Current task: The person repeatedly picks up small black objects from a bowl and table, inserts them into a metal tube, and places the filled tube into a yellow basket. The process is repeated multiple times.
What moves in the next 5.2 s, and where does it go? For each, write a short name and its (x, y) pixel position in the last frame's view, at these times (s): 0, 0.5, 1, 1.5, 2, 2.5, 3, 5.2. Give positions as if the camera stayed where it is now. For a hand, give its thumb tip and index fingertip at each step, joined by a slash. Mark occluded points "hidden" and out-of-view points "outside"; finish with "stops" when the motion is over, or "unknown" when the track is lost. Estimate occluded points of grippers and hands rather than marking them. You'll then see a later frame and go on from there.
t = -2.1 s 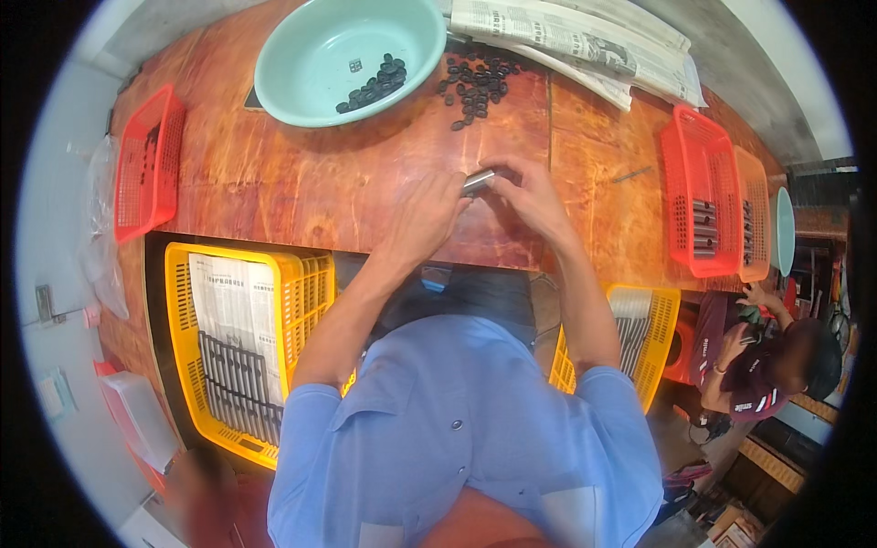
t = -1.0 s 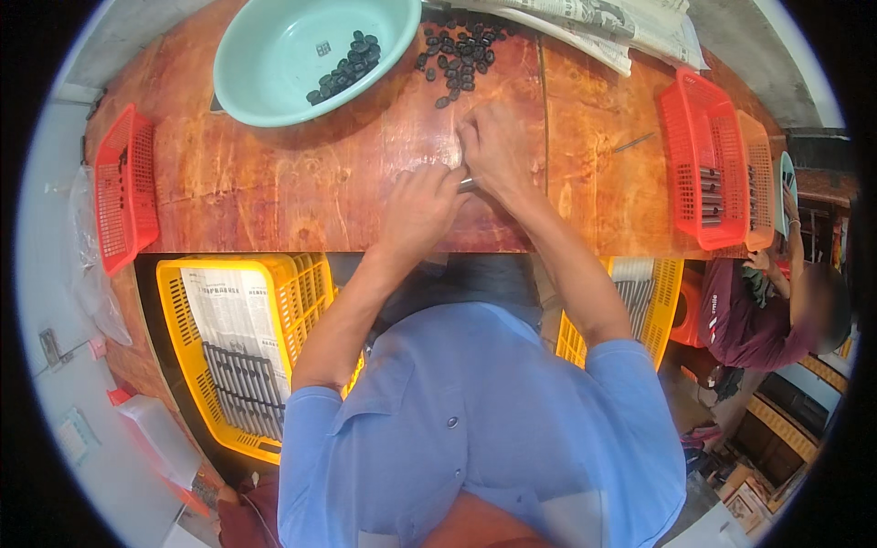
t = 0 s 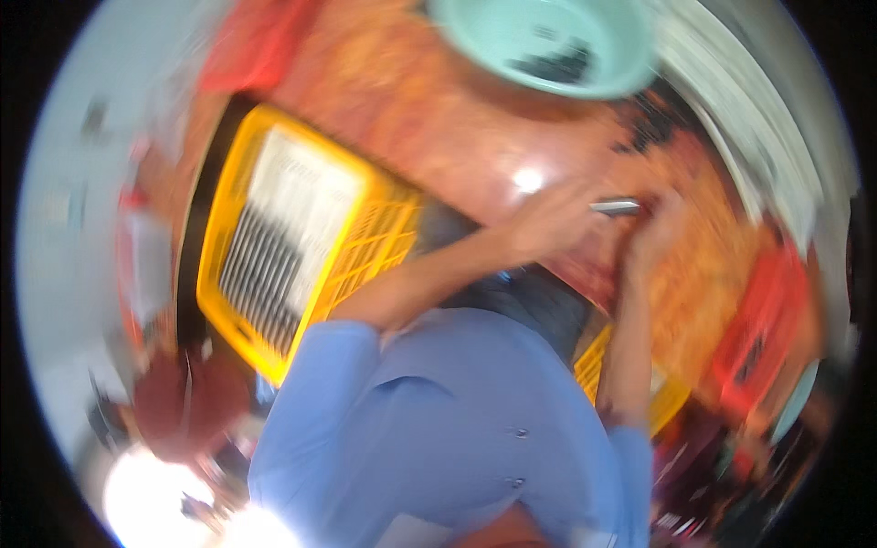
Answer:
metal tube: (592, 208) (399, 227) (296, 278) (299, 283) hidden hidden hidden hidden
metal tube: hidden hidden hidden hidden hidden (765, 349) (750, 337) (595, 202)
left hand: (594, 218)/(607, 195) (413, 224)/(410, 208) (307, 277)/(296, 267) (309, 284)/(298, 279) (298, 289)/(284, 279) (366, 197)/(363, 185) (490, 174)/(491, 163) (595, 196)/(600, 173)
right hand: (665, 195)/(649, 191) (667, 178)/(655, 186) (654, 180)/(650, 190) (652, 183)/(650, 189) (635, 191)/(631, 199) (689, 256)/(693, 251) (743, 322)/(747, 314) (592, 231)/(575, 227)

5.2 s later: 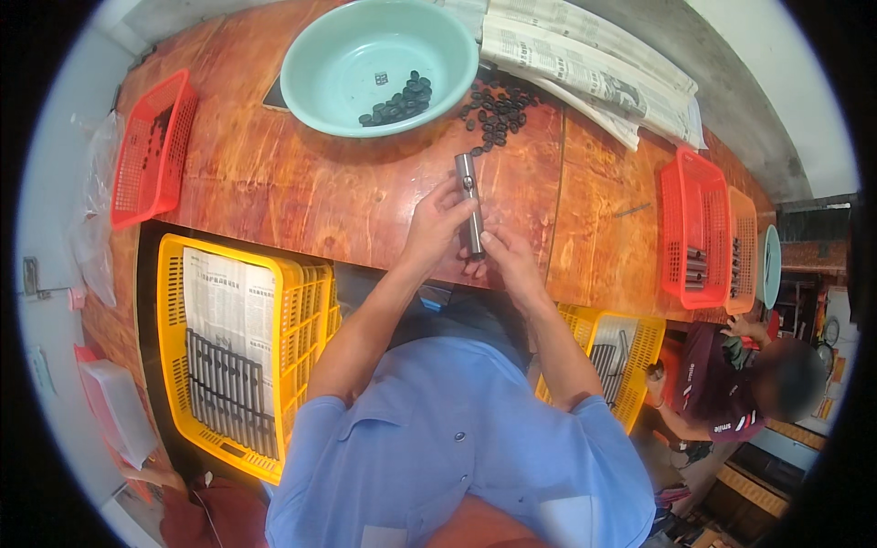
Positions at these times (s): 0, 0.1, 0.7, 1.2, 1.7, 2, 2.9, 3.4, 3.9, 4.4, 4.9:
metal tube: (470, 205) (469, 206) (463, 202) (464, 205) (466, 206) (464, 207) (463, 228) (468, 250) (474, 240) (479, 220) (479, 217)
small black plastic cap: (477, 151) (477, 151) (478, 150) (500, 178) (502, 180) (472, 185) hidden hidden hidden hidden hidden
left hand: (472, 200)/(470, 178) (471, 200)/(470, 179) (465, 197)/(463, 177) (465, 197)/(466, 183) (467, 198)/(468, 179) (468, 201)/(471, 178) (460, 198)/(477, 218) (474, 211)/(484, 232) (486, 220)/(491, 229) (490, 226)/(491, 200) (485, 230)/(490, 204)
right hand: (483, 230)/(468, 235) (482, 231)/(468, 238) (478, 153)/(479, 146) (510, 168)/(511, 163) (503, 184)/(506, 171) (483, 194)/(484, 178) (486, 191)/(486, 180) (484, 198)/(480, 196) (501, 198)/(493, 189) (516, 199)/(508, 188) (516, 216)/(512, 203)

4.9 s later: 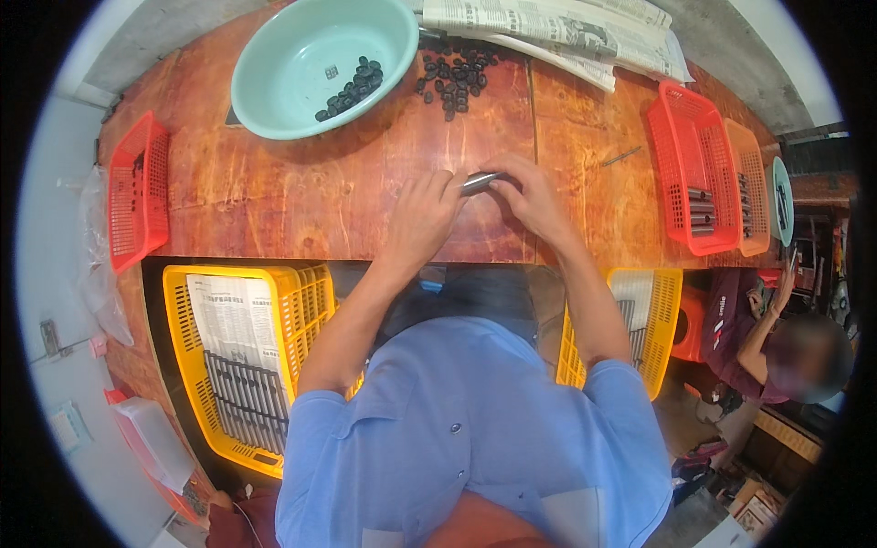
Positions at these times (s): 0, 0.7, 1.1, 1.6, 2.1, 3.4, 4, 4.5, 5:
metal tube: (449, 190) (451, 204) (451, 210) (465, 202) (278, 355) (280, 402) hidden hidden hidden
metal tube: hidden hidden hidden hidden hidden hidden hidden (701, 191) (720, 173)
left hand: (464, 202)/(464, 174) (468, 214)/(465, 192) (466, 218)/(464, 196) (477, 205)/(470, 184) (284, 349)/(273, 331) (278, 385)/(267, 384) (385, 271)/(369, 248) (377, 260)/(363, 240) (367, 244)/(357, 225)
right hand: (494, 182)/(487, 169) (465, 147)/(475, 146) (466, 151)/(475, 148) (505, 128)/(500, 131) (517, 109)/(517, 111) (507, 120)/(512, 126) (484, 141)/(483, 137) (640, 156)/(643, 152) (681, 176)/(679, 170)

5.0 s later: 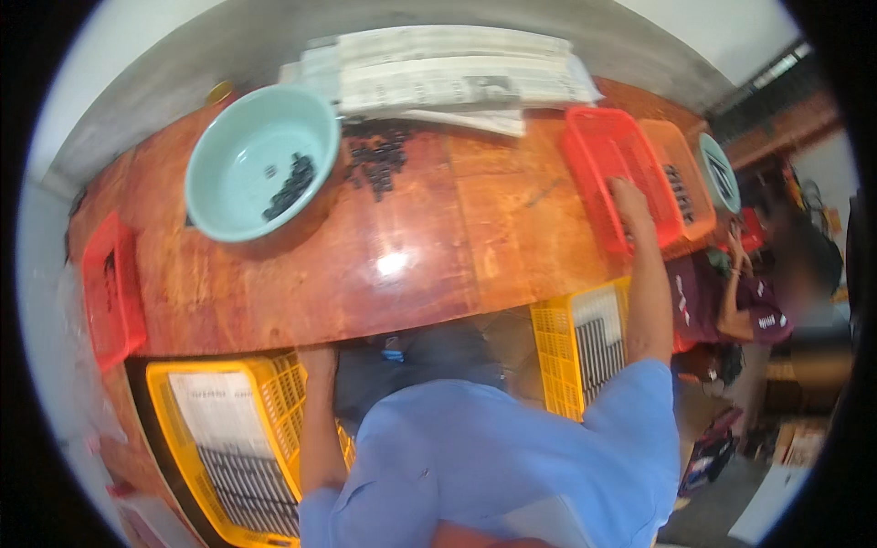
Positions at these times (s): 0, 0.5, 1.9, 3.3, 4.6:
metal tube: (640, 174) (652, 153) (420, 217) (407, 223) (405, 223)
left hand: (330, 327)/(317, 311) (325, 342)/(319, 321) (312, 350)/(308, 331) (320, 351)/(317, 334) (385, 369)/(384, 360)
right hand: (609, 189)/(606, 184) (656, 156)/(665, 151) (436, 226)/(445, 219) (426, 243)/(431, 227) (426, 242)/(429, 224)

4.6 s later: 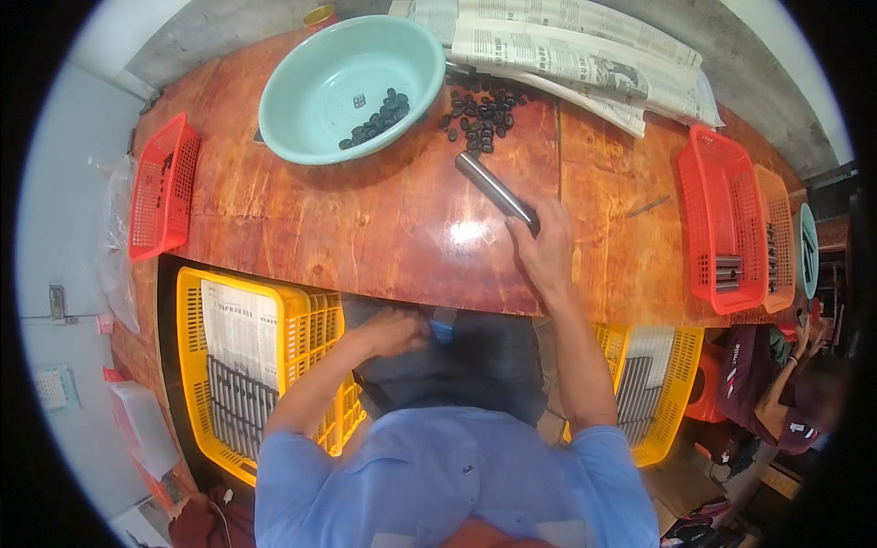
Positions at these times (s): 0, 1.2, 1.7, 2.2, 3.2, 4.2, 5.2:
metal tube: (497, 192) (473, 218) (470, 217) (471, 216) (465, 217) (465, 218) (461, 235)
small black plastic cap: (486, 148) (486, 148) (486, 148) (494, 154) (501, 186) hidden hidden
left hand: (426, 339)/(428, 329) (475, 212)/(477, 192) (471, 208)/(475, 187) (472, 207)/(475, 184) (470, 207)/(475, 185) (460, 198)/(475, 183) (464, 201)/(483, 215)
right hand: (514, 220)/(523, 202) (519, 206)/(519, 200) (506, 168)/(507, 155) (500, 156)/(505, 146) (510, 187)/(518, 173) (474, 207)/(471, 190) (474, 189)/(470, 177)

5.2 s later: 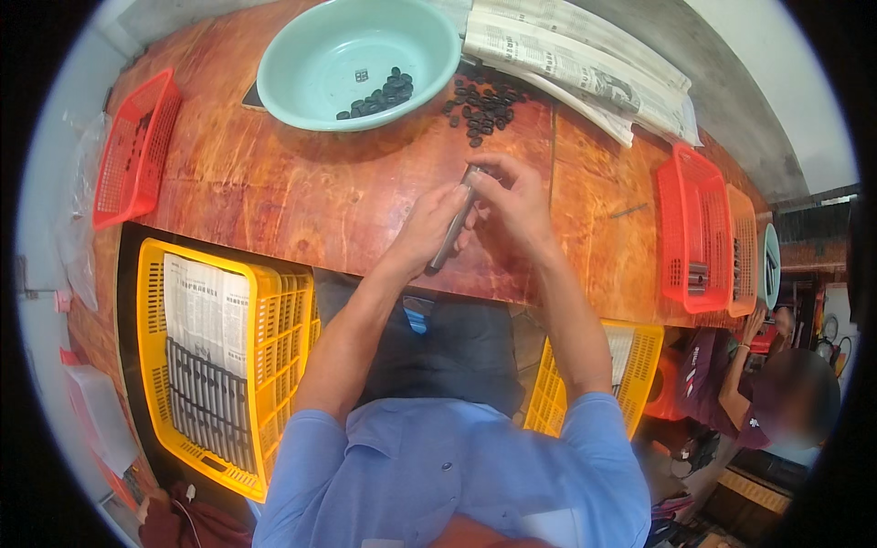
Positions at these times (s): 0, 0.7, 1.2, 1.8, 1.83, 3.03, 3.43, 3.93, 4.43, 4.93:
metal tube: (454, 221) (464, 204) (467, 208) (469, 223) (469, 223) (468, 215) (406, 257) (214, 369) (259, 409) (263, 411)
left hand: (462, 187)/(477, 203) (476, 216)/(475, 191) (474, 224)/(480, 197) (469, 235)/(479, 209) (469, 236)/(479, 210) (475, 220)/(480, 198) (419, 249)/(413, 239) (220, 359)/(204, 353) (266, 400)/(255, 400) (270, 409)/(262, 414)
right hand: (473, 176)/(467, 165) (507, 190)/(499, 174) (506, 212)/(502, 196) (494, 191)/(499, 186) (490, 182)/(496, 179) (526, 163)/(513, 166) (536, 146)/(525, 156) (525, 146)/(521, 162) (522, 148)/(523, 161) (519, 153)/(524, 163)

